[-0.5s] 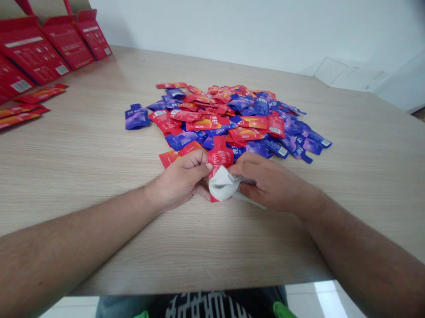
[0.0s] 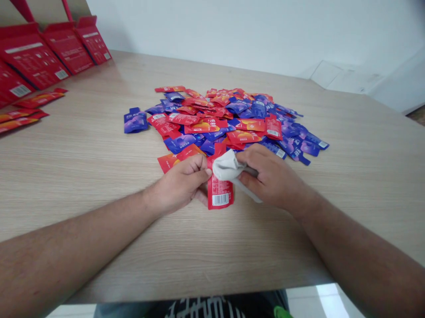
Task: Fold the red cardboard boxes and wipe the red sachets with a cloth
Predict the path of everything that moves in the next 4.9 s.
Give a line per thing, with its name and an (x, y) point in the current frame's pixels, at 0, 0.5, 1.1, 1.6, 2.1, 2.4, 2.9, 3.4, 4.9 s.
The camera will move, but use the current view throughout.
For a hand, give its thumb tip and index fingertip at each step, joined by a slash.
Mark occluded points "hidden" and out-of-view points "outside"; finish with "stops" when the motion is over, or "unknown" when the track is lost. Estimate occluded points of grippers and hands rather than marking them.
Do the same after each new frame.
white cloth: (228, 167) (228, 165) (227, 166) (226, 167) (233, 160) (232, 161) (219, 188) (229, 167) (224, 192)
red sachet: (220, 181) (221, 182) (221, 182) (221, 184) (221, 180) (221, 180) (220, 172) (219, 177) (219, 170)
right hand: (236, 175)/(231, 168) (235, 172)/(231, 164) (236, 172)/(231, 162) (236, 172)/(231, 163) (235, 171)/(231, 162) (235, 172)/(232, 164) (232, 183)/(226, 177) (233, 181)/(229, 175) (233, 189)/(230, 185)

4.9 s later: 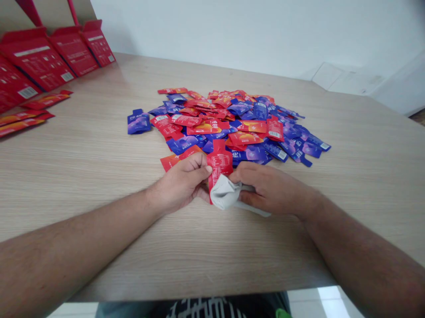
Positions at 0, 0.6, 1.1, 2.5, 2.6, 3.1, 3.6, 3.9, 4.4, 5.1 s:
white cloth: (226, 193) (228, 177) (227, 180) (234, 173) (234, 174) (231, 172) (230, 172) (229, 173) (237, 172) (234, 163)
red sachet: (220, 170) (222, 187) (223, 196) (60, 106) (80, 108) stops
red sachet: (166, 126) (166, 126) (166, 126) (166, 126) (166, 126) (166, 126) (168, 129) (171, 130) (197, 154) (219, 186)
left hand: (218, 169)/(209, 171) (224, 177)/(213, 180) (226, 185)/(215, 186) (55, 98)/(54, 103) (83, 115)/(82, 122) (144, 143)/(148, 144) (156, 134)/(164, 127) (160, 131)/(162, 134) (187, 146)/(178, 150) (216, 175)/(204, 178)
right hand: (235, 190)/(231, 186) (234, 182)/(231, 175) (233, 185)/(231, 178) (237, 172)/(233, 163) (237, 173)/(232, 164) (235, 173)/(229, 164) (234, 173)/(228, 165) (233, 175)/(227, 167) (239, 172)/(235, 164) (240, 169)/(236, 158)

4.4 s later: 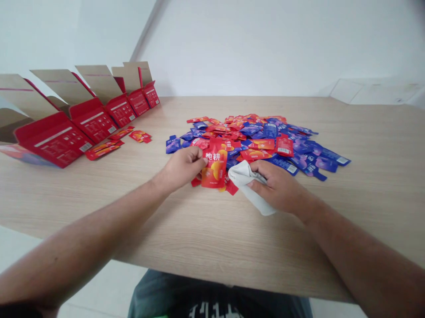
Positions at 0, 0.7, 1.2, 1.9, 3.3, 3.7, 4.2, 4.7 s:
white cloth: (246, 181) (244, 174) (235, 185) (229, 193) (236, 184) (238, 180) (225, 207) (234, 187)
red sachet: (214, 166) (232, 193) (227, 197) (226, 197) (228, 194) (228, 192) (228, 182) (227, 184)
left hand: (207, 160)/(201, 164) (230, 184)/(220, 186) (229, 186)/(221, 187) (230, 188)/(222, 190) (228, 184)/(221, 188) (228, 184)/(219, 187) (227, 178)/(218, 182) (227, 177)/(218, 182)
right hand: (248, 181)/(245, 175) (250, 179)/(247, 170) (246, 191)/(239, 185) (245, 192)/(238, 186) (245, 190)/(240, 185) (244, 192)/(238, 186) (239, 203)/(232, 198) (244, 195)/(236, 188)

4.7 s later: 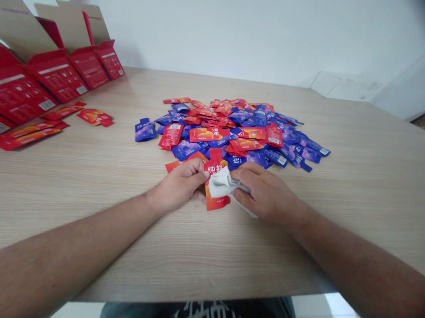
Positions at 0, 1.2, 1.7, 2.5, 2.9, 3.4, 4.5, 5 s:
white cloth: (224, 184) (223, 186) (216, 201) (223, 184) (227, 176) (219, 191) (227, 177) (227, 179)
right hand: (235, 192)/(226, 185) (234, 193)/(226, 186) (232, 198)/(225, 195) (233, 190)/(226, 183) (234, 187)/(228, 180) (233, 191)/(226, 184) (234, 188)/(228, 181) (234, 185)/(229, 178)

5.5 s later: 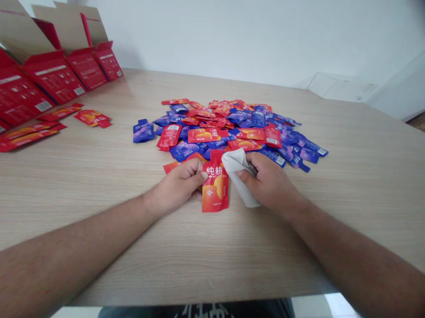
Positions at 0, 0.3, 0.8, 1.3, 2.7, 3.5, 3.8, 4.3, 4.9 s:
white cloth: (238, 172) (248, 166) (232, 198) (228, 203) (215, 196) (226, 177) (225, 180) (212, 216) (210, 215)
red sachet: (216, 183) (216, 170) (203, 183) (206, 188) (217, 199) (218, 199) (217, 200) (213, 193) (214, 190)
left hand: (214, 175)/(204, 179) (210, 173)/(202, 176) (208, 165)/(202, 170) (218, 174)/(208, 172) (224, 188)/(212, 191) (221, 181)/(208, 188) (220, 181)/(208, 187) (220, 178)/(207, 187) (217, 176)/(205, 186)
right hand: (239, 169)/(238, 162) (246, 160)/(246, 154) (228, 185)/(229, 181) (222, 190)/(230, 190) (233, 191)/(223, 184) (236, 187)/(223, 176) (235, 190)/(220, 181) (230, 207)/(212, 204) (226, 211)/(209, 208)

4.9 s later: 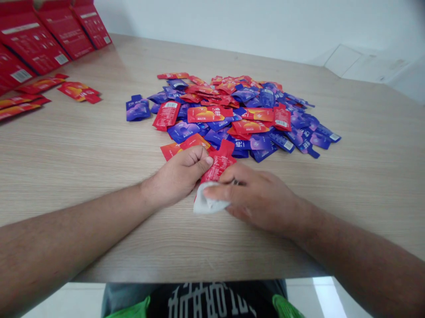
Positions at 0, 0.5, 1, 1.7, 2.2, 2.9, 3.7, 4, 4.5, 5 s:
white cloth: (211, 200) (222, 183) (216, 196) (216, 200) (230, 165) (228, 168) (217, 196) (218, 199) (229, 167) (217, 197)
right hand: (228, 196)/(210, 192) (234, 188)/(215, 182) (234, 192)/(214, 186) (234, 189)/(216, 183) (237, 178)/(222, 166) (235, 181)/(221, 169) (233, 187)/(217, 180) (233, 188)/(216, 181) (236, 180)/(221, 168) (234, 187)/(217, 181)

